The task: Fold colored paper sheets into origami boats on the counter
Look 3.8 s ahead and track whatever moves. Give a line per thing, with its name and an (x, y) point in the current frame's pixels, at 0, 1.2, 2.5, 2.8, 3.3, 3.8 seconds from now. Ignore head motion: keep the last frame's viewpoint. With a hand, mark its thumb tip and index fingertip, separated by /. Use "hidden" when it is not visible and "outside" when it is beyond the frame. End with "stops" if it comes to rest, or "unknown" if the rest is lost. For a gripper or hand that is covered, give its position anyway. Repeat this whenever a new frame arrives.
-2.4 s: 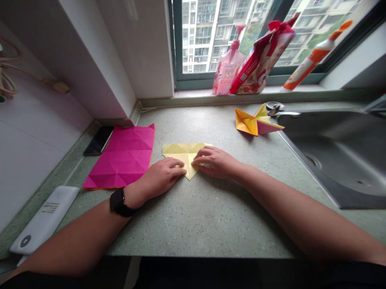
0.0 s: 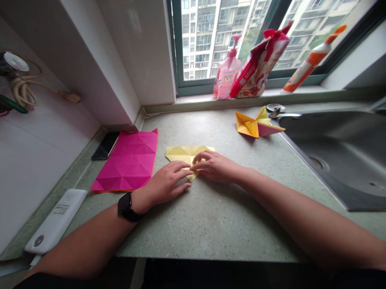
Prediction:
pale yellow origami paper sheet: (190, 159) (193, 170) stops
left hand: (190, 184)/(195, 177) (177, 174)/(187, 174) (188, 183)/(191, 173) (192, 189)/(188, 177) (193, 189)/(189, 177) (185, 180)/(185, 178)
right hand: (197, 173)/(191, 173) (200, 168)/(189, 164) (199, 169)/(200, 172) (199, 167)/(198, 169) (200, 166)/(199, 168) (198, 168)/(202, 173)

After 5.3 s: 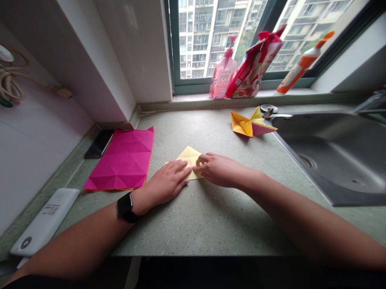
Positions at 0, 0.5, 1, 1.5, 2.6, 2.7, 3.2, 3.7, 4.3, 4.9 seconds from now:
pale yellow origami paper sheet: (190, 164) (191, 164) (190, 165) (191, 166) (193, 151) (199, 145) (191, 159) (184, 157) (185, 163) (187, 161)
left hand: (187, 181)/(194, 170) (188, 183)/(190, 171) (174, 183)/(170, 179) (173, 185)/(167, 182) (170, 173)/(174, 160) (176, 180)/(186, 167) (185, 182)/(187, 167) (170, 171)/(175, 171) (170, 171)/(180, 162) (174, 171)/(177, 170)
right hand: (201, 173)/(195, 175) (200, 173)/(197, 175) (215, 172)/(213, 178) (224, 170)/(222, 173) (198, 156)/(197, 163) (201, 148)/(196, 149) (198, 156)/(203, 138) (205, 152)/(204, 133) (201, 160)/(198, 162) (197, 166)/(200, 169)

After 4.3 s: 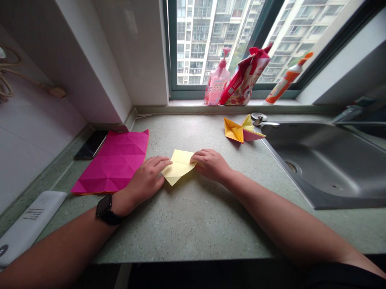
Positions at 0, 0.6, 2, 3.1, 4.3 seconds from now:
pale yellow origami paper sheet: (179, 166) (181, 164) (184, 165) (185, 165) (189, 166)
left hand: (164, 174)/(173, 166) (168, 174)/(170, 173) (173, 180)/(180, 178) (177, 183)/(180, 181) (178, 178)/(183, 175)
right hand: (195, 164)/(192, 165) (190, 170)/(193, 173) (195, 168)/(192, 169) (195, 172)/(190, 158) (207, 172)/(198, 155)

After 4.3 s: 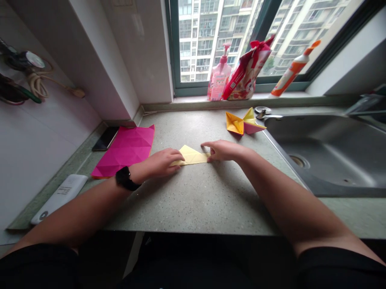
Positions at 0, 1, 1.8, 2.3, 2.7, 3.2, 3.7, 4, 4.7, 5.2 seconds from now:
pale yellow origami paper sheet: (191, 157) (192, 153) (184, 158) (189, 155) (189, 155) (189, 154) (191, 146) (201, 144) (202, 156) (186, 150)
left hand: (180, 167)/(185, 164) (185, 161)/(190, 160) (185, 154)/(183, 154) (186, 162)/(183, 161) (183, 158)/(182, 157) (180, 153)/(179, 154) (177, 147)/(179, 147) (183, 156)/(188, 150) (189, 162)/(192, 164) (177, 157)/(179, 158)
right hand: (208, 163)/(200, 148) (201, 154)/(194, 146) (196, 157)/(192, 158) (194, 157)/(192, 157) (198, 155)/(193, 156) (196, 148)/(192, 150) (197, 145)/(199, 132) (204, 134)/(212, 124) (196, 140)/(195, 135) (197, 163)/(193, 156)

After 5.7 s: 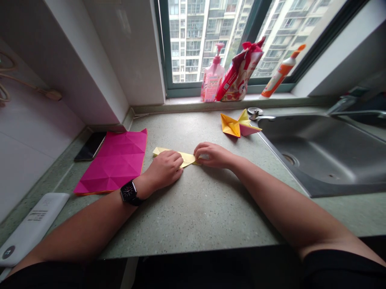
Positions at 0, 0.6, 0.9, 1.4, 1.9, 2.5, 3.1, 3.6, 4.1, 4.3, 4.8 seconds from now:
left hand: (182, 168)/(181, 168) (188, 172)/(194, 167) (187, 172)/(195, 165) (187, 172)/(195, 166) (187, 171)/(194, 168) (187, 172)/(196, 166) (187, 171)/(193, 168) (184, 170)/(188, 166) unknown
right hand: (197, 162)/(195, 163) (197, 158)/(198, 160) (196, 157)/(197, 159) (196, 158)/(196, 157) (191, 162)/(194, 156) (196, 160)/(198, 153) (199, 158)/(201, 152) (192, 162)/(192, 151) (193, 161)/(191, 143) (199, 155)/(194, 140) (189, 160)/(184, 158)

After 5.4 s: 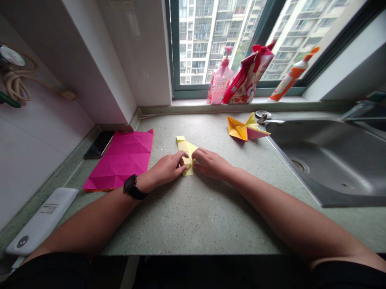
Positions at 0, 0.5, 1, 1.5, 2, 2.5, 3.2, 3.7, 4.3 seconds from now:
pale yellow origami paper sheet: (186, 154) (186, 153) (186, 152) (186, 151) (186, 153) (186, 152) (187, 153) (189, 152) (200, 155)
left hand: (186, 167)/(189, 160) (184, 166)/(186, 161) (185, 168)/(188, 168) (184, 170)/(187, 171) (181, 177)/(178, 180) (182, 178)/(178, 181) (185, 178)/(178, 181) (188, 177)/(185, 176) (190, 181)/(191, 175)
right hand: (195, 165)/(192, 162) (194, 167)/(190, 167) (193, 168)/(190, 170) (192, 167)/(191, 169) (192, 167)/(191, 170) (189, 175)/(185, 176) (198, 156)/(196, 159) (207, 145)/(200, 139) (205, 146)/(206, 139)

